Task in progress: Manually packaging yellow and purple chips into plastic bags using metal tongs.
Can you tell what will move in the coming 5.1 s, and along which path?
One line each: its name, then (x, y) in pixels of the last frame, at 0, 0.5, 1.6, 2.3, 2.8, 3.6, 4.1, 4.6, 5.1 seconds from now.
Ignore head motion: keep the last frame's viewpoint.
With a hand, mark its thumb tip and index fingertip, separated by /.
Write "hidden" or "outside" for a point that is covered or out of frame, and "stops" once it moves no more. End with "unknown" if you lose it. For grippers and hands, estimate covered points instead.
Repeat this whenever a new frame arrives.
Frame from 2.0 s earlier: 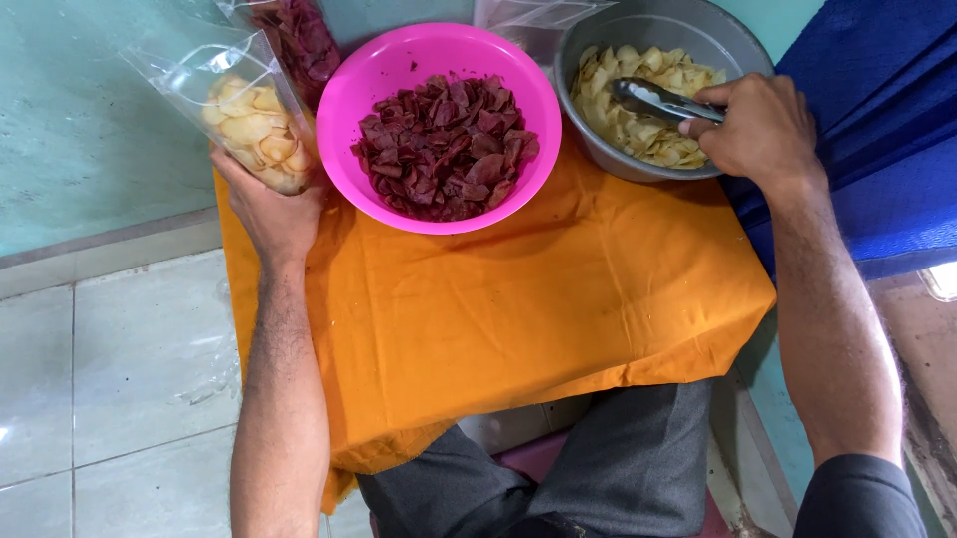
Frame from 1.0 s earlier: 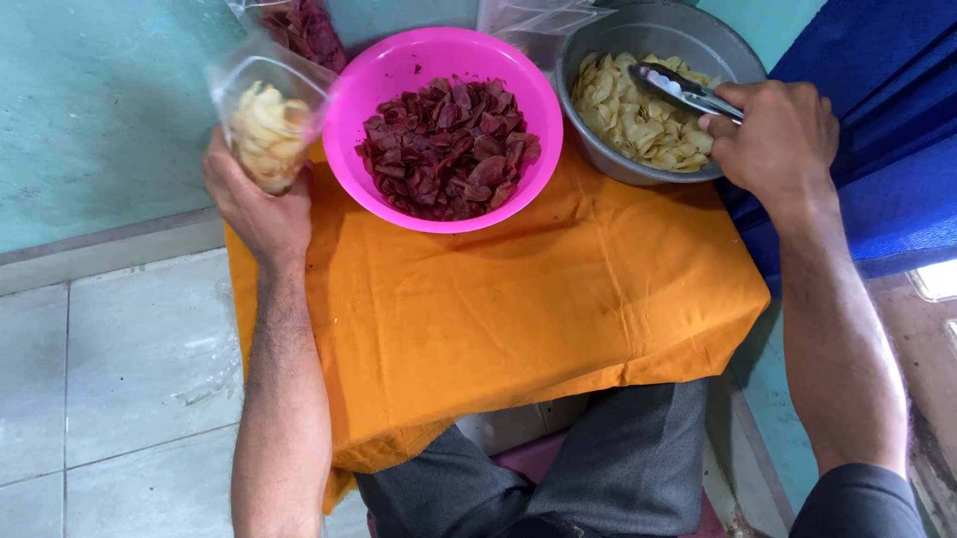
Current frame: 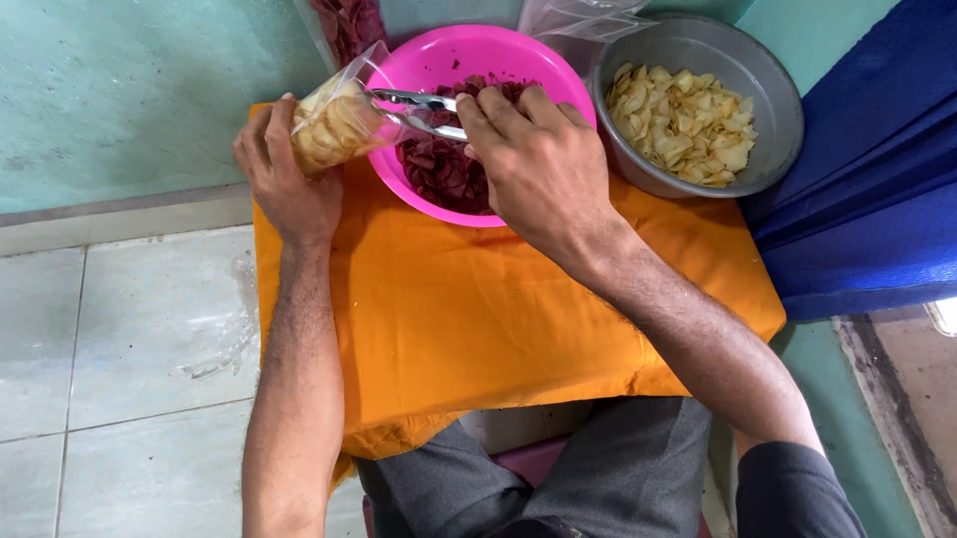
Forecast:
clear plastic bag of yellow chips: (341, 120) (321, 105) (306, 80) (287, 95) (333, 109) (344, 109) (264, 92) (265, 97) (286, 102)
metal tongs: (449, 117) (482, 74) (725, 116) (706, 126) (678, 108) (459, 110) (516, 68) (538, 97) (550, 96)
left hand: (316, 143)/(287, 101) (337, 142)/(274, 104) (366, 141)/(274, 102) (357, 141)/(267, 109) (332, 136)/(278, 95) (331, 144)/(284, 97) (329, 138)/(251, 107) (332, 145)/(262, 119) (366, 142)/(264, 112)
right hand: (506, 131)/(468, 96) (519, 132)/(535, 65) (731, 145)/(761, 101) (703, 144)/(721, 118) (696, 141)/(707, 111) (481, 152)/(495, 101) (530, 127)/(557, 76) (550, 142)/(583, 99) (560, 147)/(588, 108)

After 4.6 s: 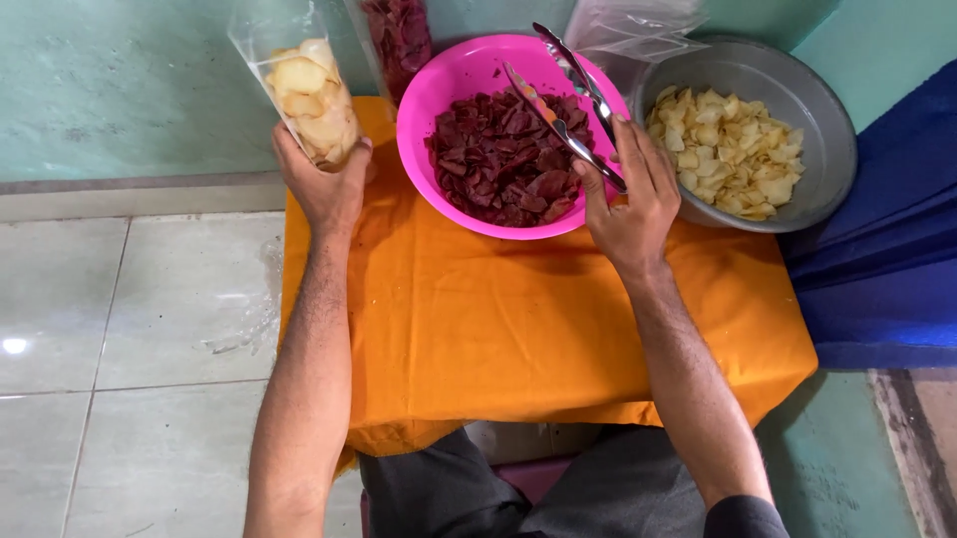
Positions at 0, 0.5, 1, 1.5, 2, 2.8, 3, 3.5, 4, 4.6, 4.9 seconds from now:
clear plastic bag of yellow chips: (304, 90) (323, 97) (306, 106) (307, 110) (305, 121) (315, 117) (315, 115) (316, 119) (312, 105) stops
metal tongs: (571, 111) (584, 110) (590, 113) (589, 111) (586, 114) (585, 110) (586, 112) (589, 112) (739, 69) (736, 138) (758, 137)
left hand: (363, 141)/(299, 111) (396, 141)/(300, 104) (383, 148)/(286, 114) (385, 132)/(260, 96) (356, 124)/(244, 96) (349, 124)/(288, 82) (367, 136)/(293, 65) (374, 146)/(294, 98) (382, 166)/(332, 122) (382, 172)/(320, 110) (384, 159)/(314, 116)
right hand: (579, 156)/(617, 116) (590, 162)/(622, 125) (594, 161)/(627, 122) (593, 162)/(625, 123) (589, 163)/(621, 125) (589, 165)/(620, 126) (588, 166)/(619, 127) (591, 168)/(620, 128) (731, 128)/(771, 98) (742, 171)/(771, 123) (759, 159)/(785, 122)

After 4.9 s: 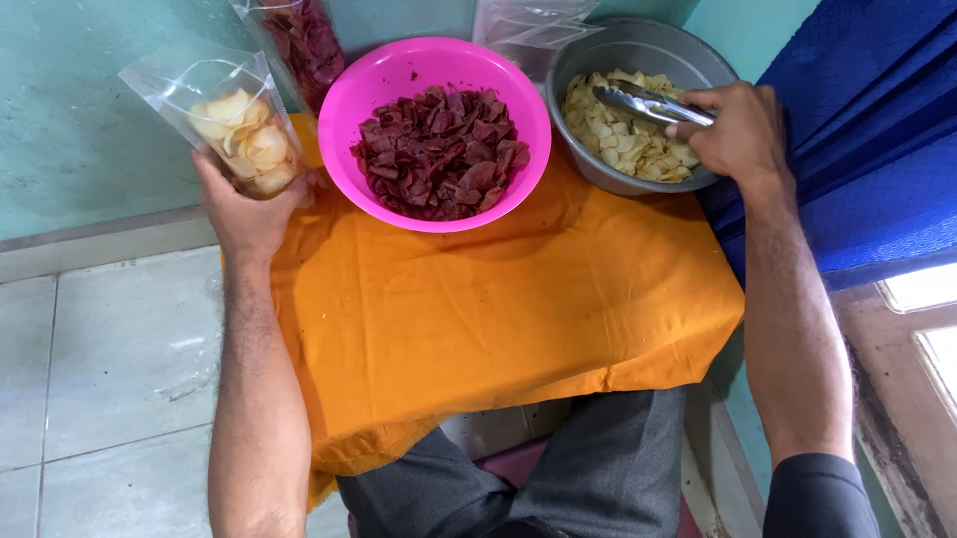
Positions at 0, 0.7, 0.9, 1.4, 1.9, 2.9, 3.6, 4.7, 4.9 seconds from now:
clear plastic bag of yellow chips: (232, 129) (285, 138) (286, 136) (282, 137) (234, 126) (250, 126) (304, 141) (263, 116) (212, 121)
metal tongs: (661, 108) (483, 109) (425, 108) (396, 105) (567, 47) (650, 109) (497, 134) (396, 70) (449, 61)
left hand: (310, 173)/(229, 139) (300, 187)/(235, 126) (296, 190)/(237, 114) (301, 192)/(231, 117) (303, 170)/(220, 130) (292, 169)/(210, 118) (298, 167)/(241, 117) (288, 165)/(207, 116) (295, 153)/(200, 133)
right hand: (665, 128)/(681, 90) (519, 149)/(516, 111) (458, 149)/(460, 100) (434, 151)/(439, 98) (592, 103)/(612, 61) (655, 134)/(680, 100) (535, 172)/(531, 123) (432, 109)/(437, 64) (490, 111)/(491, 68)

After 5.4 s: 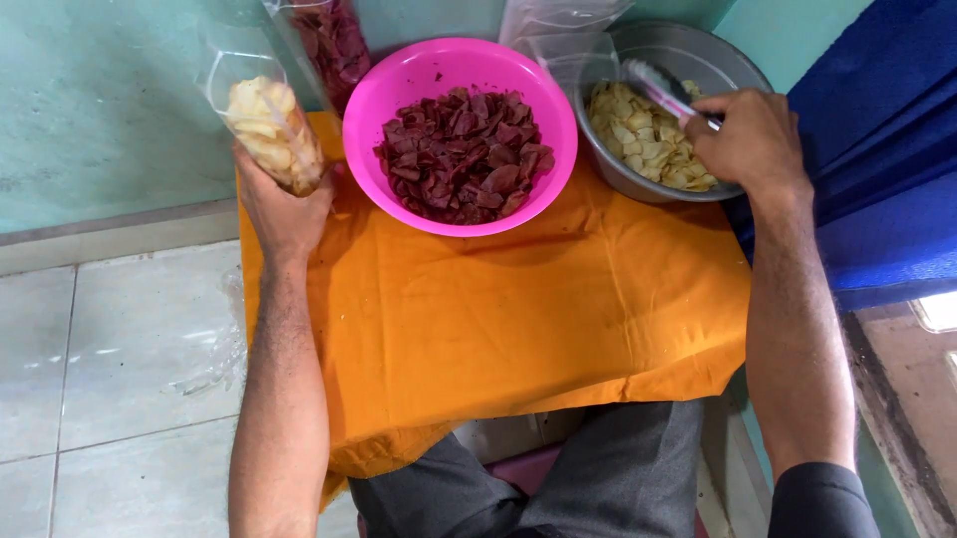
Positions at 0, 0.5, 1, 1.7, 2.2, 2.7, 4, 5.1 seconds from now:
clear plastic bag of yellow chips: (266, 123) (265, 122) (265, 123) (270, 123) (274, 119) (322, 131) (302, 113) (278, 111)
metal tongs: (673, 100) (694, 128) (669, 148) (692, 139) (671, 137) (690, 111) (437, 65) (673, 123)
left hand: (334, 167)/(245, 129) (331, 163)/(253, 129) (334, 163)/(251, 128) (327, 163)/(247, 123) (320, 156)/(250, 118) (305, 158)/(253, 115) (317, 150)/(249, 115) (337, 160)/(258, 116)
right hand: (684, 119)/(689, 108) (704, 152)/(711, 141) (686, 167)/(687, 153) (699, 159)/(721, 134) (673, 156)/(692, 128) (703, 142)/(725, 111) (464, 109)/(466, 54) (671, 152)/(704, 117)

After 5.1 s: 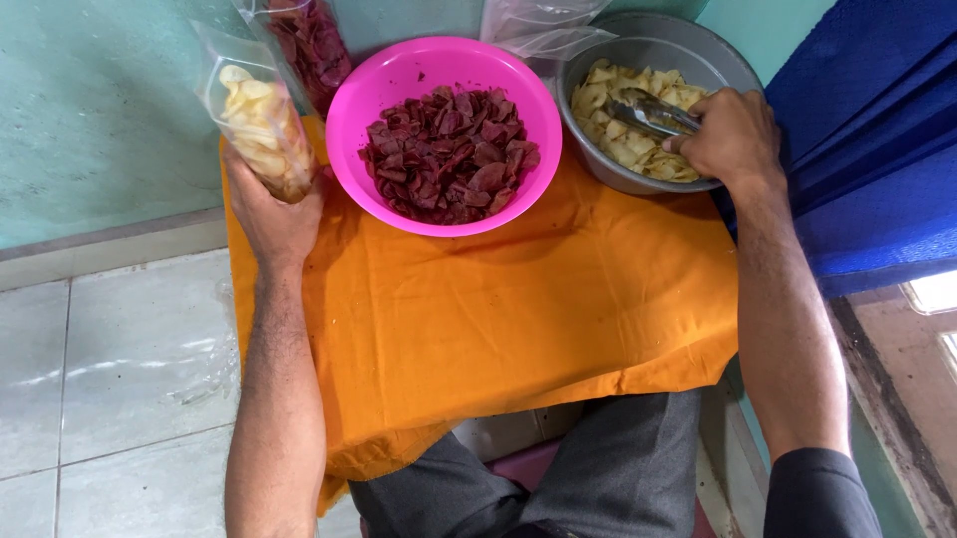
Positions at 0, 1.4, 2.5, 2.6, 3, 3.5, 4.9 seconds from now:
clear plastic bag of yellow chips: (260, 120) (316, 132) (260, 119) (263, 119) (280, 120) (316, 128) (262, 116)
metal tongs: (661, 117) (426, 118) (659, 106) (659, 104) (665, 114) (653, 95) (487, 149)
left hand: (323, 166)/(240, 125) (296, 177)/(257, 125) (315, 158)/(238, 128) (314, 161)/(242, 131) (310, 161)/(248, 128) (308, 169)/(258, 126) (312, 161)/(230, 130)
right hand: (659, 146)/(692, 109) (454, 164)/(469, 107) (669, 133)/(689, 84) (675, 132)/(691, 84) (671, 136)/(691, 103) (666, 128)/(683, 96) (511, 184)/(512, 135)

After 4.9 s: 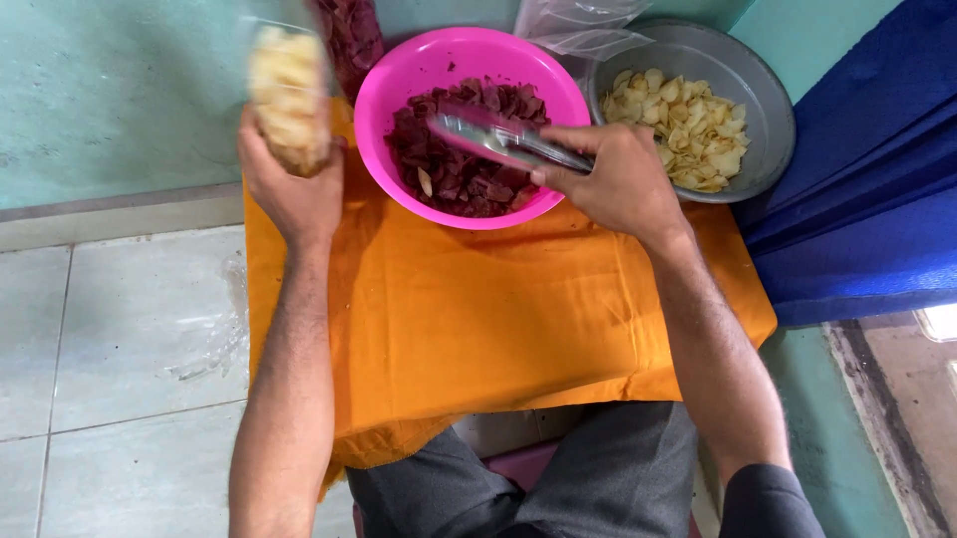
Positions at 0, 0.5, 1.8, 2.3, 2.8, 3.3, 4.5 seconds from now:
clear plastic bag of yellow chips: (290, 93) (278, 96) (312, 95) (260, 89) (238, 87) (269, 51) (279, 35)
metal tongs: (516, 143) (487, 180) (500, 65) (709, 88) (684, 148) (683, 152) (673, 141)
left hand: (335, 143)/(257, 104) (323, 140)/(243, 107) (331, 144)/(261, 107) (333, 146)/(252, 113) (309, 136)/(227, 111) (310, 101)/(239, 65) (312, 131)/(257, 86)
right hand: (537, 181)/(542, 132) (504, 206)/(509, 160) (532, 130)/(543, 92) (707, 126)/(729, 123) (688, 171)/(710, 146) (697, 177)/(709, 151) (657, 111)/(655, 92)

